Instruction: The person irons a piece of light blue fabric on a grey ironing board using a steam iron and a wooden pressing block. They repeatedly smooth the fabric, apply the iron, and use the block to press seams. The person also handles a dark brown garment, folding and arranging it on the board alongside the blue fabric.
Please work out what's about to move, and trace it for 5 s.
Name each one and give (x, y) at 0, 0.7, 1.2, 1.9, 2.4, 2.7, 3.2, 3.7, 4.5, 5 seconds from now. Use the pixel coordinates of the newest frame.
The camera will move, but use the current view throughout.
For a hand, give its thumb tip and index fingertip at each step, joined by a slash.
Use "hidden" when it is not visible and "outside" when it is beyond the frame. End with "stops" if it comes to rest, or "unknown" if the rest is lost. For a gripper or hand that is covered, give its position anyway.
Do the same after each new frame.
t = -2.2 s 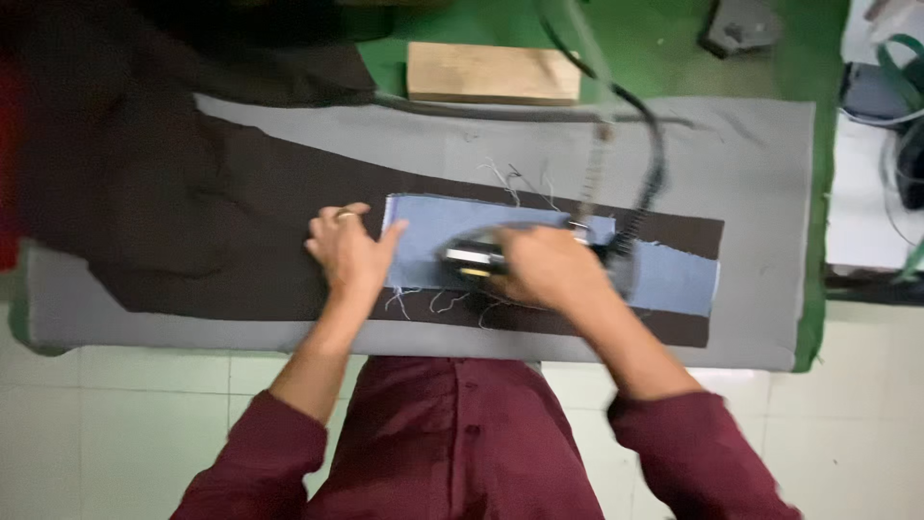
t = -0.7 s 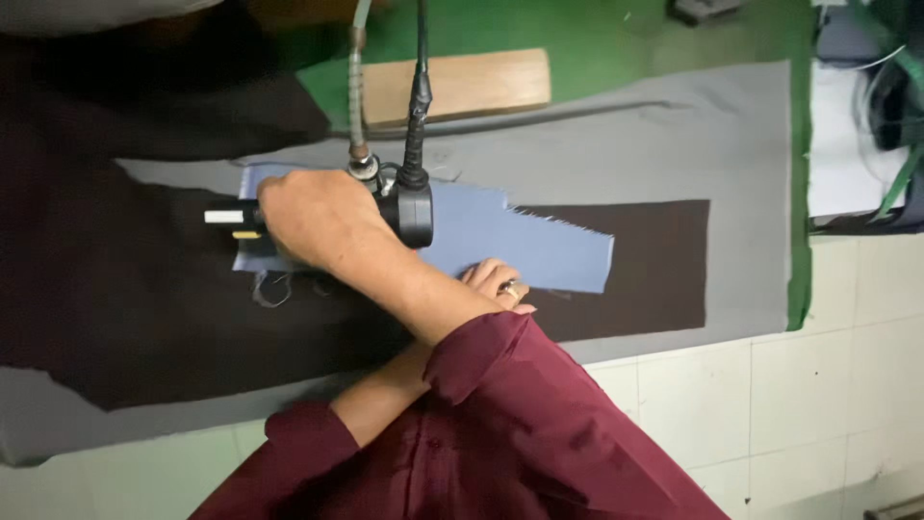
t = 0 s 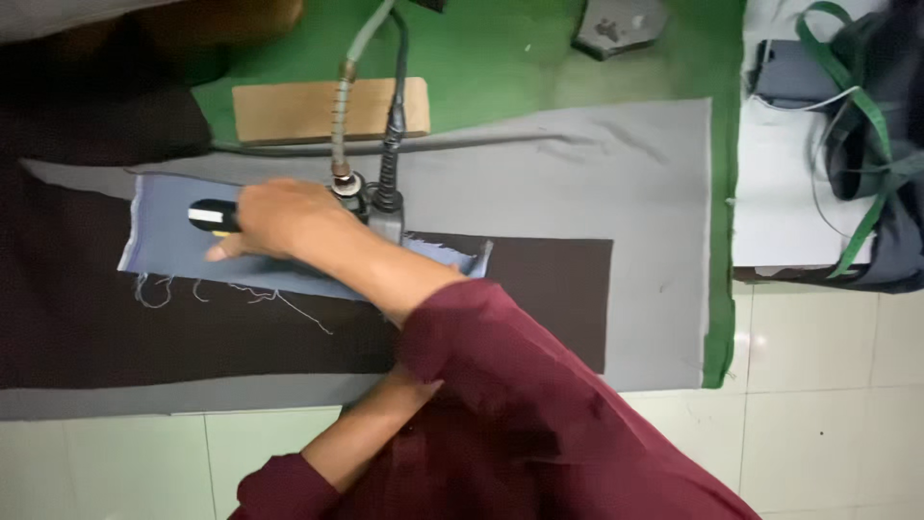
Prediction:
steam iron: (310, 228) (501, 239) (377, 253) (320, 246) (481, 265) (475, 268) (327, 252) (318, 244) (494, 250) (492, 248)
wooden pressing block: (331, 111) (331, 111) (331, 111) (331, 111) (331, 111) (331, 111) (331, 111) (331, 111) (298, 105) (314, 226)
left hand: (486, 301)/(477, 296) (345, 281)/(312, 234) (245, 235)/(206, 186) (193, 216)/(145, 173) (321, 289)/(308, 238) (316, 289)/(301, 239) (229, 265)/(207, 222) (223, 244)/(216, 215) (291, 178)/(253, 85) (317, 268)/(328, 213)
right hand: (217, 253)/(259, 242) (445, 267)/(469, 236) (331, 278)/(348, 252) (248, 258)/(276, 233) (441, 281)/(462, 257) (431, 285)/(450, 258) (279, 267)/(294, 242) (265, 256)/(283, 237) (446, 257)/(467, 246) (440, 251)/(462, 237)

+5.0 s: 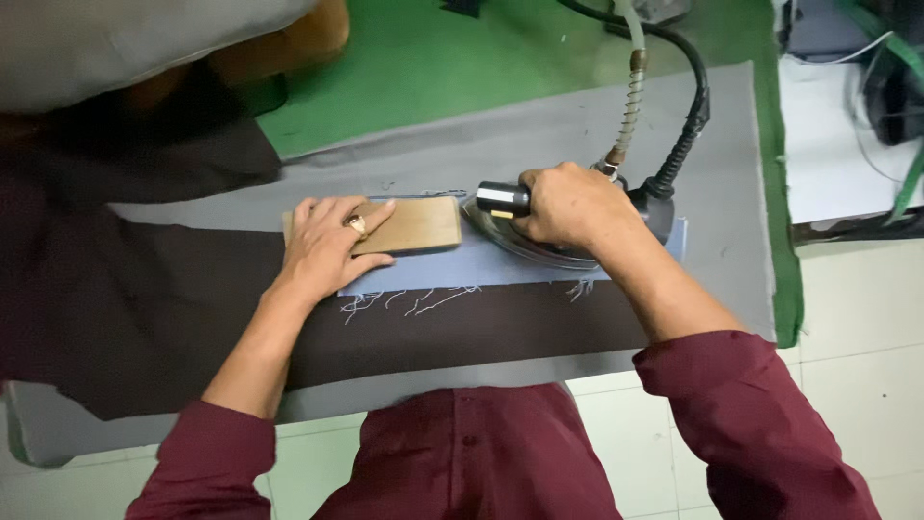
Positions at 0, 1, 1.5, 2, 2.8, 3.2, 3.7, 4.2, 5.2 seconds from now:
steam iron: (569, 221) (785, 218) (556, 245) (383, 238) (537, 236) (530, 251) (291, 339) (226, 353) (396, 360)
light blue cloth: (498, 257) (498, 257) (498, 257) (498, 257) (450, 256) (429, 285) (299, 326) (381, 334) (381, 334)
wooden pressing block: (378, 228) (585, 227) (361, 132) stops
left hand: (389, 267)/(396, 212) (593, 266)/(621, 211) (378, 216)/(360, 174) (296, 258)/(276, 232) (365, 261)/(353, 266) (340, 303)/(331, 301) (175, 383)/(142, 376) (413, 403)/(428, 381) (586, 409)/(572, 396)
right hand: (519, 230)/(535, 216) (780, 195)/(800, 205) (515, 271)/(522, 249) (297, 266)/(355, 232) (510, 246)/(526, 215) (499, 249)/(522, 231) (263, 365)/(279, 354) (179, 364)/(194, 373) (315, 403)/(360, 358)

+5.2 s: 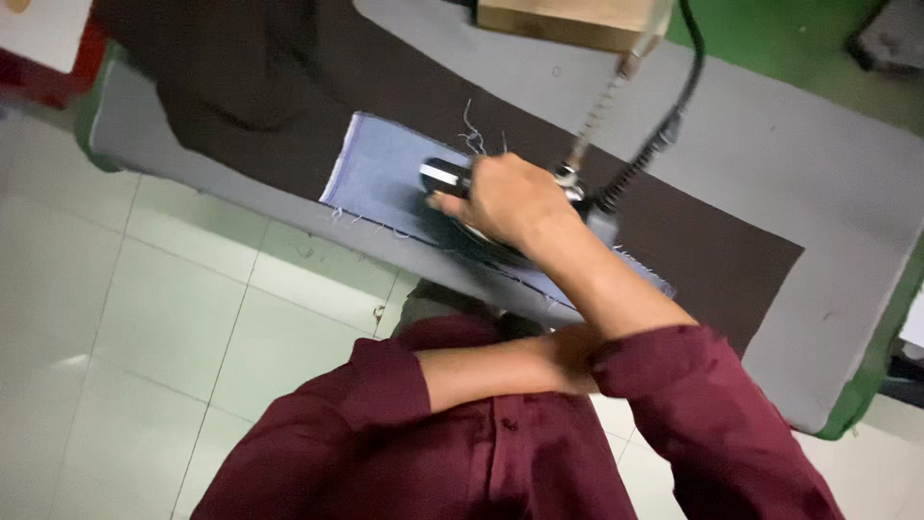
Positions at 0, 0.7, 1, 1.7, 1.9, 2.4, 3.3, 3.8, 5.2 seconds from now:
steam iron: (523, 217) (548, 235) (466, 177) (434, 153) (425, 151) (486, 206) (348, 191) (420, 215) (479, 250)
light blue cloth: (476, 224) (476, 224) (476, 224) (476, 224) (476, 224) (467, 200) (447, 210) stops
left hand: (633, 382)/(618, 367) (424, 185)/(427, 135) (359, 127)/(367, 101) (326, 146)/(325, 145) (367, 240)/(365, 224) (341, 178)/(327, 183) (491, 358)/(537, 310) (534, 381)/(576, 331) (328, 253)/(329, 213)
right hand: (433, 209)/(483, 201) (489, 224)/(526, 207) (404, 168)/(448, 159) (352, 157)/(415, 142) (331, 159)/(400, 144) (430, 217)/(473, 195) (248, 195)/(305, 190) (379, 205)/(379, 213) (413, 265)/(463, 264)

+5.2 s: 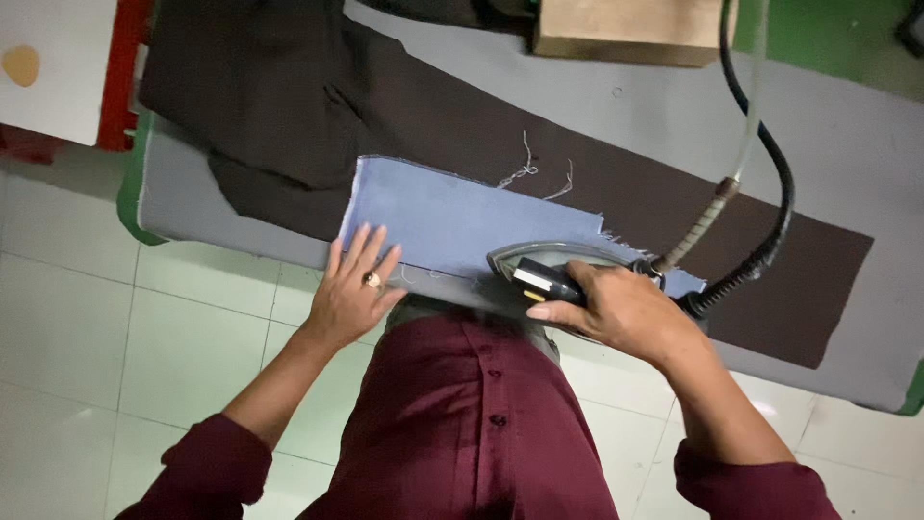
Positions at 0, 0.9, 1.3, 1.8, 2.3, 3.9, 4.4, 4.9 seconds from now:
steam iron: (595, 292) (429, 245) (460, 244) (630, 288) (581, 273) (646, 306) (650, 306) (644, 338)
wooden pressing block: (630, 29) (630, 29) (630, 29) (630, 29) (630, 29) (645, 43) (489, 236) (498, 262)
left hand: (408, 301)/(401, 258) (317, 212)/(311, 185) (348, 165)/(351, 130) (502, 218)/(501, 160) (471, 193)/(475, 136) (671, 68)/(645, 49) (466, 280)/(493, 234) (488, 303)/(520, 274)
right hand: (534, 318)/(571, 305) (348, 279)/(402, 256) (394, 278)/(424, 248) (575, 324)/(594, 295) (518, 305)/(545, 279) (596, 327)/(607, 315) (600, 331)/(610, 319) (618, 336)/(640, 326)

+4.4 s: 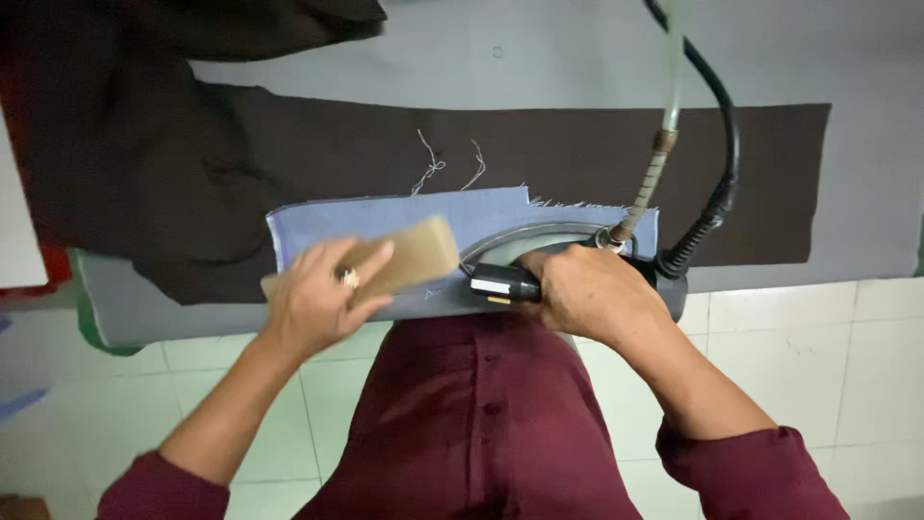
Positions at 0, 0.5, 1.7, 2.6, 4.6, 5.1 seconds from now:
steam iron: (572, 272) (584, 300) (439, 278) (494, 277) outside outside
wooden pressing block: (368, 267) (404, 279) (293, 264) (314, 244) (565, 245) (348, 282)
left hand: (388, 304)/(395, 252) (429, 313)/(448, 276) (321, 277)/(289, 240) (347, 261)/(315, 217) (572, 277)/(612, 249) (387, 290)/(357, 255)
right hand: (527, 314)/(540, 296) (555, 309)/(580, 289) (385, 339)/(406, 303) (418, 328)/(465, 301) outside unknown

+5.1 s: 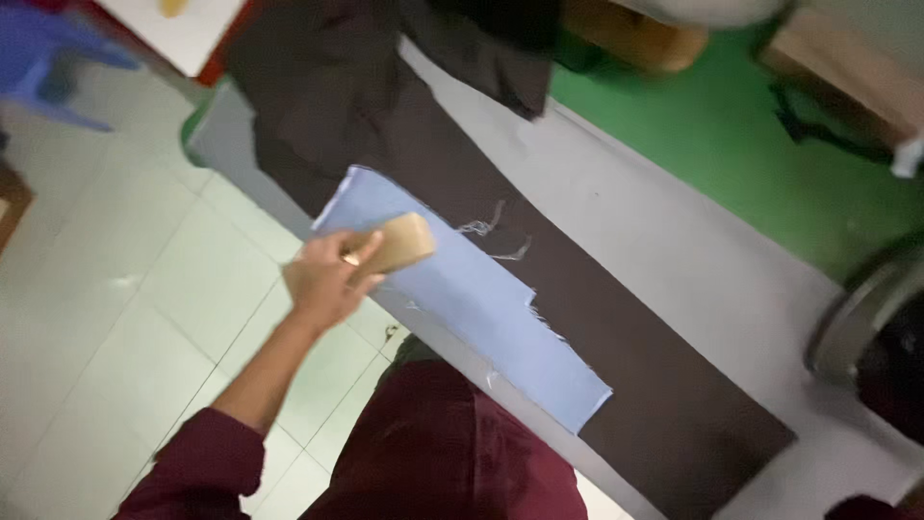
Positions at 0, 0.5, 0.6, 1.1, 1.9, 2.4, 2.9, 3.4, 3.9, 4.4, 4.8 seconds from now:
light blue cloth: (462, 300) (462, 300) (462, 300) (464, 285) (566, 74) stops
wooden pressing block: (364, 254) (562, 134) (565, 118) (562, 129) (562, 129) (562, 129) (562, 129) (626, 234) (766, 479) (747, 470) (747, 470)
dark brown trousers: (390, 144) (390, 144) (402, 131) (413, 139) (418, 219) (520, 282) (507, 251) (507, 251) (499, 257) (482, 224) (472, 219)
left hand: (384, 282)/(386, 242) (540, 175)/(571, 166) (526, 168)/(549, 166) (436, 210)/(433, 208) (446, 222)/(463, 170) (544, 318)/(565, 263) (522, 337)/(535, 278) (520, 338)/(534, 279) (532, 183)/(537, 164) (513, 128)/(516, 122) (341, 33)/(337, 16)

